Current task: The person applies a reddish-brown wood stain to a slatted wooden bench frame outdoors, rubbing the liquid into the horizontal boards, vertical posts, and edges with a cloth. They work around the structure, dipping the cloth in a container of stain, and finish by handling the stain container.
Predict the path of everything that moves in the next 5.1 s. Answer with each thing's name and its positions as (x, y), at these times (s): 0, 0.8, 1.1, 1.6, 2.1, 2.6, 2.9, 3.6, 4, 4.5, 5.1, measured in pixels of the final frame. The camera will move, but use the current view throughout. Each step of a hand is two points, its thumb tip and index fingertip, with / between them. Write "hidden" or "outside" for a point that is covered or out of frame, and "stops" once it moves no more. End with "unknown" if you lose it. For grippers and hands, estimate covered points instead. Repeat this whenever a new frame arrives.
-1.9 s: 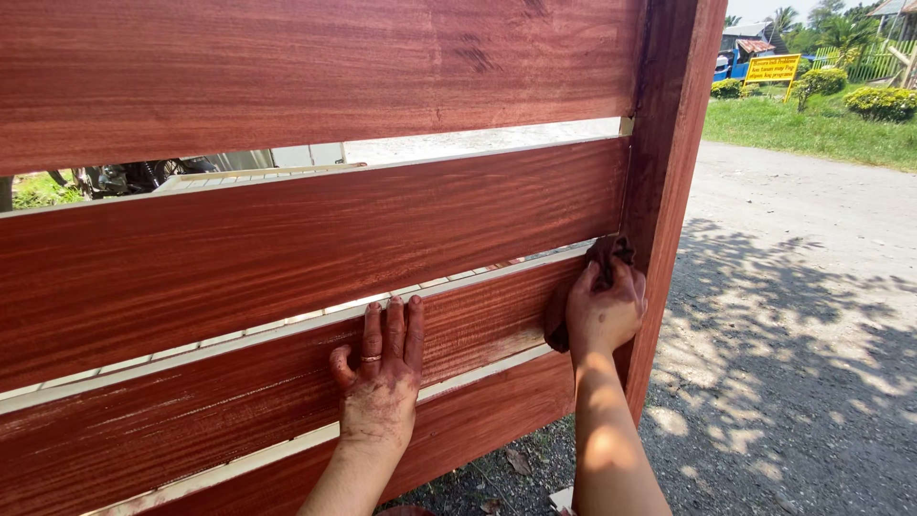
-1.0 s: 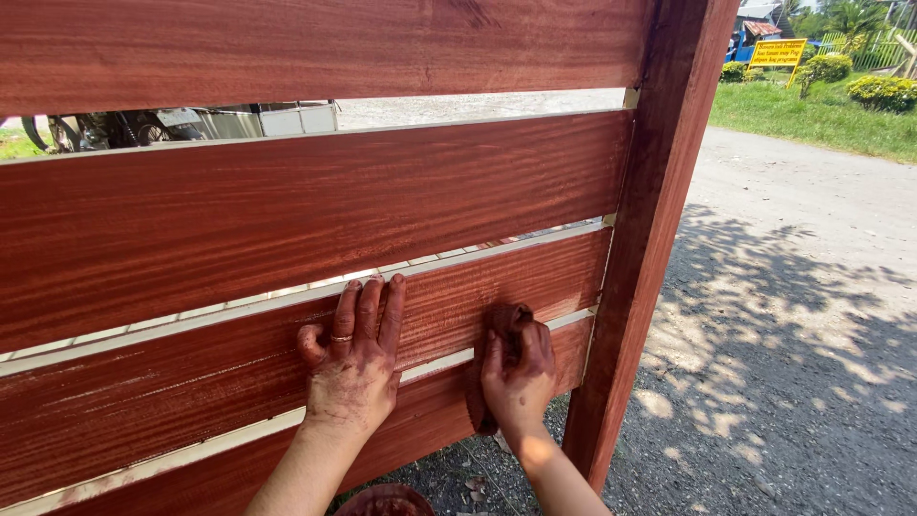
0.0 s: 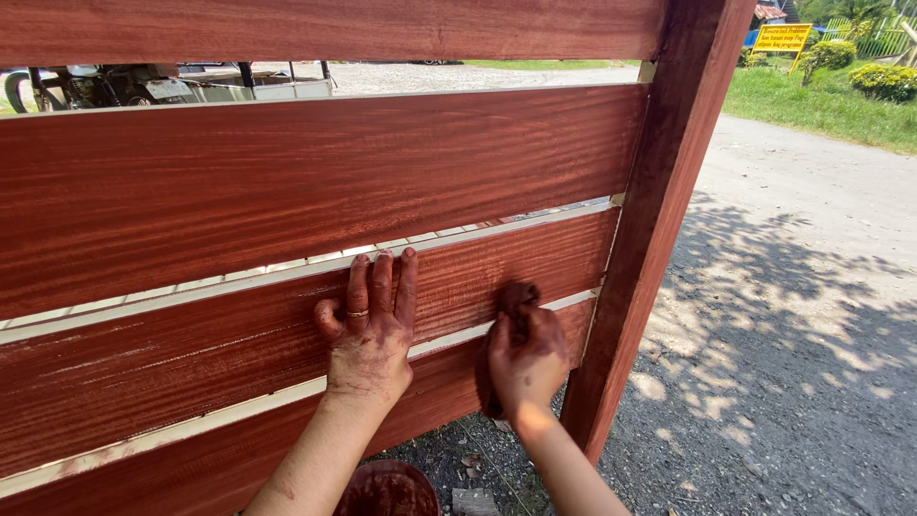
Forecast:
stain-soaked reddish-brown cloth: (510, 318) (526, 299) (486, 300) (466, 287) (444, 273) (319, 298) (84, 388) (427, 262) outside (310, 281) outside
left hand: (390, 346)/(404, 258) (395, 354)/(386, 257) (283, 375)/(264, 296) outside (126, 403)/(110, 347) (47, 414)/(30, 357) outside outside outside outside outside
right hand: (506, 319)/(521, 312) (525, 287)/(553, 282) (473, 297)/(504, 289) outside/(7, 412) (448, 266)/(441, 241) (318, 323)/(329, 290) (110, 443)/(66, 420) (423, 270)/(443, 244) outside (324, 291)/(308, 256) outside

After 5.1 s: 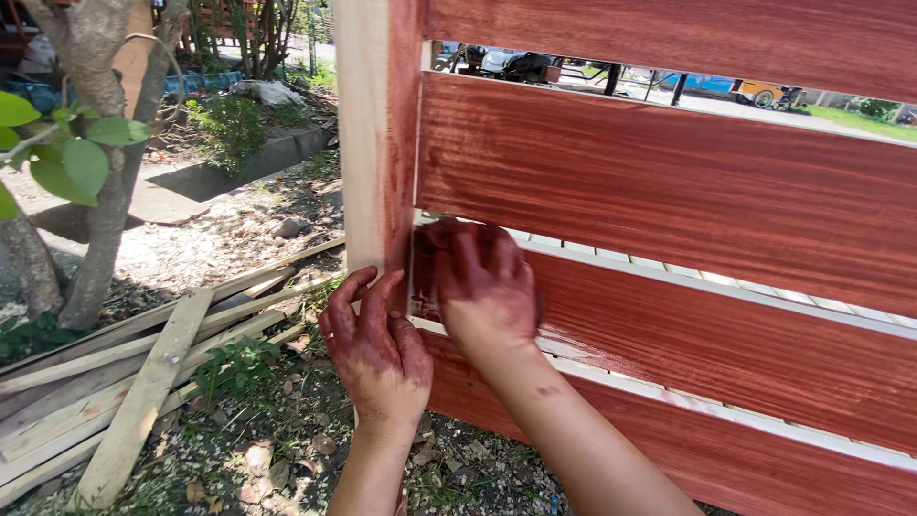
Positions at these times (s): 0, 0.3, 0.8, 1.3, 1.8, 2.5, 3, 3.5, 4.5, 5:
stain-soaked reddish-brown cloth: (441, 252) (552, 296) (436, 256) (522, 315) (604, 351) (537, 279) (554, 318) (466, 289) (439, 229) (461, 242)
left hand: (395, 315)/(393, 275) (401, 301)/(403, 265) (419, 308)/(424, 271) (374, 312)/(383, 276) (427, 307)/(438, 272) (420, 304)/(430, 272) (417, 307)/(427, 274) (415, 299)/(423, 261) (388, 293)/(394, 254) (380, 282)/(383, 246)
right hand: (461, 286)/(452, 253) (567, 317)/(558, 305) (446, 294)/(437, 263) (525, 339)/(504, 319) (632, 389)/(593, 363) (553, 300)/(535, 279) (562, 348)/(545, 325) (476, 327)/(453, 294) (454, 255)/(443, 225) (458, 256)/(458, 231)

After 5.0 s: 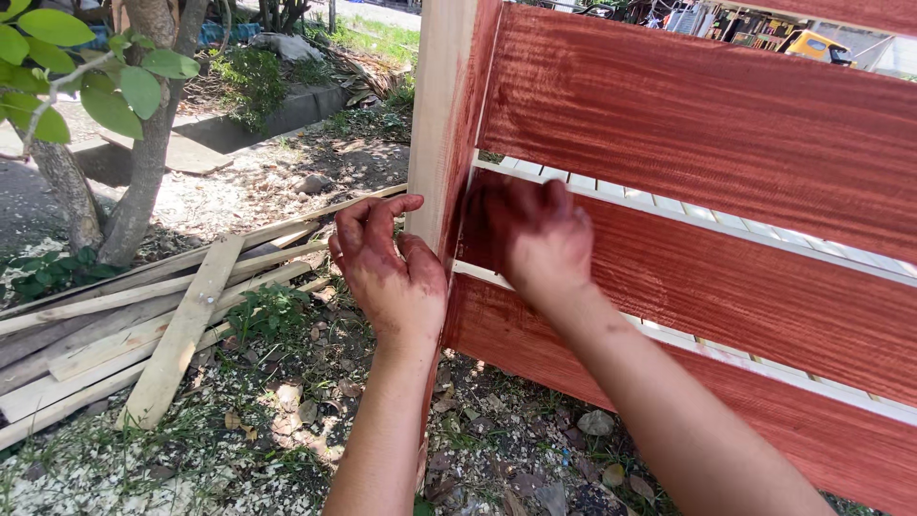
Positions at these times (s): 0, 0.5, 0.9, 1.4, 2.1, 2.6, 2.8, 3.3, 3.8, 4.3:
stain-soaked reddish-brown cloth: (490, 209) (471, 293) (454, 167) (660, 284) outside outside outside (628, 257) (447, 198) (439, 267)
left hand: (410, 243)/(415, 207) (427, 241)/(436, 206) (446, 254)/(452, 208) (554, 295)/(567, 255) (633, 335)/(642, 282) (573, 316)/(585, 265) (550, 316)/(560, 257) (475, 267)/(458, 186) (368, 249)/(330, 175) (421, 246)/(406, 173)
right hand: (486, 223)/(489, 197) (468, 325)/(461, 296) (446, 237)/(460, 174) (651, 320)/(666, 279) outside outside outside (591, 299)/(636, 255) (439, 243)/(449, 192) (430, 317)/(435, 275)

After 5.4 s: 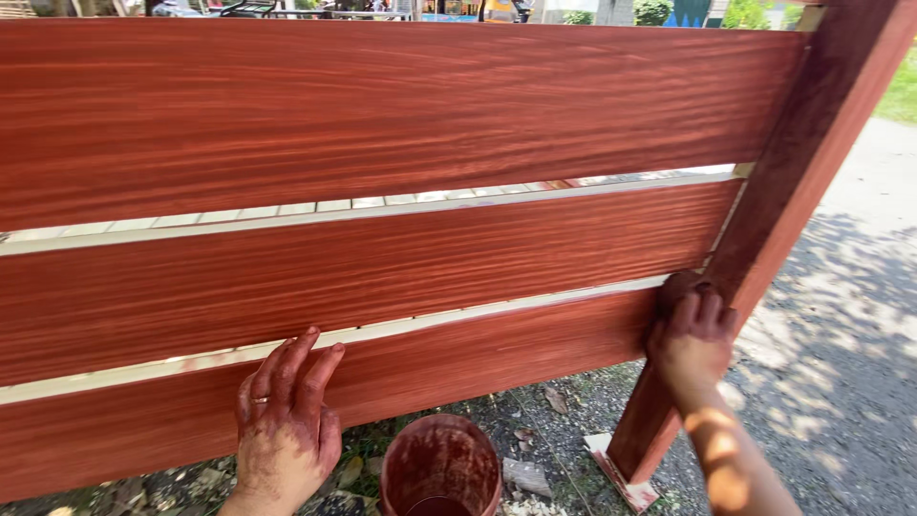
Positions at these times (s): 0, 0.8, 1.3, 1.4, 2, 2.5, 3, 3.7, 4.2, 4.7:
stain-soaked reddish-brown cloth: (682, 295) (633, 349) (370, 393) (322, 402) (52, 442) (267, 368) (9, 418) outside outside outside
left hand: (324, 410)/(333, 350) (289, 428)/(298, 372) (219, 441)/(226, 370) (173, 450)/(175, 371) outside outside outside outside outside outside
right hand: (657, 318)/(676, 289) (618, 353)/(659, 337) (341, 418)/(386, 391) (286, 430)/(329, 398) (24, 481)/(53, 417) (251, 397)/(270, 355) outside outside outside (97, 513)/(112, 475)

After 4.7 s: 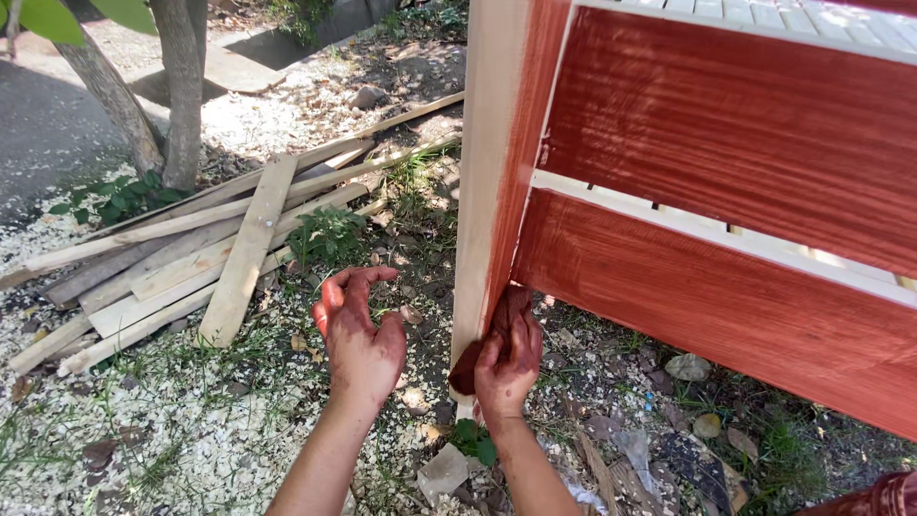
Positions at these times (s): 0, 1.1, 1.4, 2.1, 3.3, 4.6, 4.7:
stain-soaked reddish-brown cloth: (484, 351) (552, 394) (600, 271) hidden outside outside outside
left hand: (394, 322)/(390, 275) (489, 400)/(495, 382) (501, 319)/(572, 339) unknown
right hand: (498, 331)/(516, 308) (552, 390)/(566, 354) (622, 244)/(661, 151) unknown

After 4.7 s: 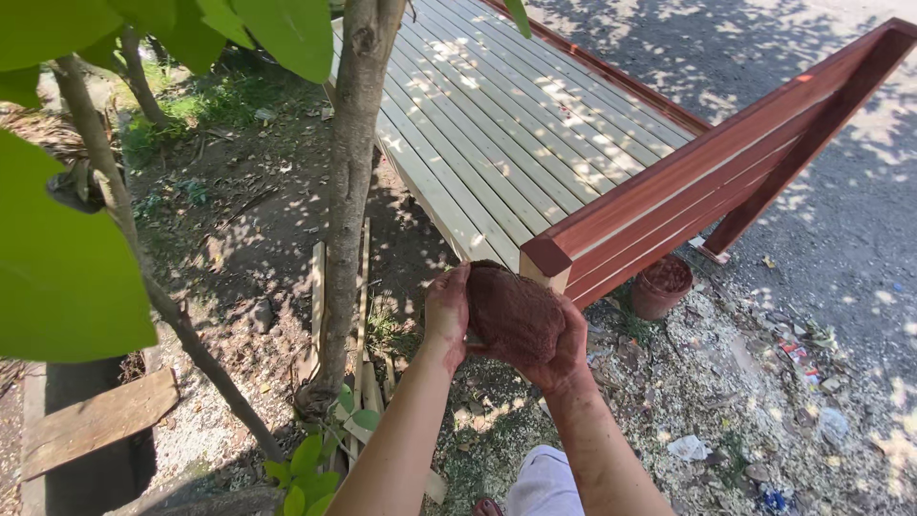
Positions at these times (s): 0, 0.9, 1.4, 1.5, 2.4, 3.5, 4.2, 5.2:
stain-soaked reddish-brown cloth: (513, 312) (558, 335) (562, 324) (565, 331) (559, 371) (560, 345) (547, 386) (535, 389)
left hand: (465, 267)/(478, 273) (503, 315)/(489, 294) (494, 314)/(489, 295) (498, 316)/(494, 297) (488, 350)/(482, 333) (484, 345)/(474, 329) (493, 387)/(484, 364) (489, 393)/(486, 386)
right hand: (556, 291)/(516, 281) (560, 333)/(590, 319) (563, 322)/(588, 312) (567, 329)/(588, 320) (574, 352)/(589, 354) (554, 343)/(573, 334) (554, 376)/(569, 371) (539, 385)/(548, 385)

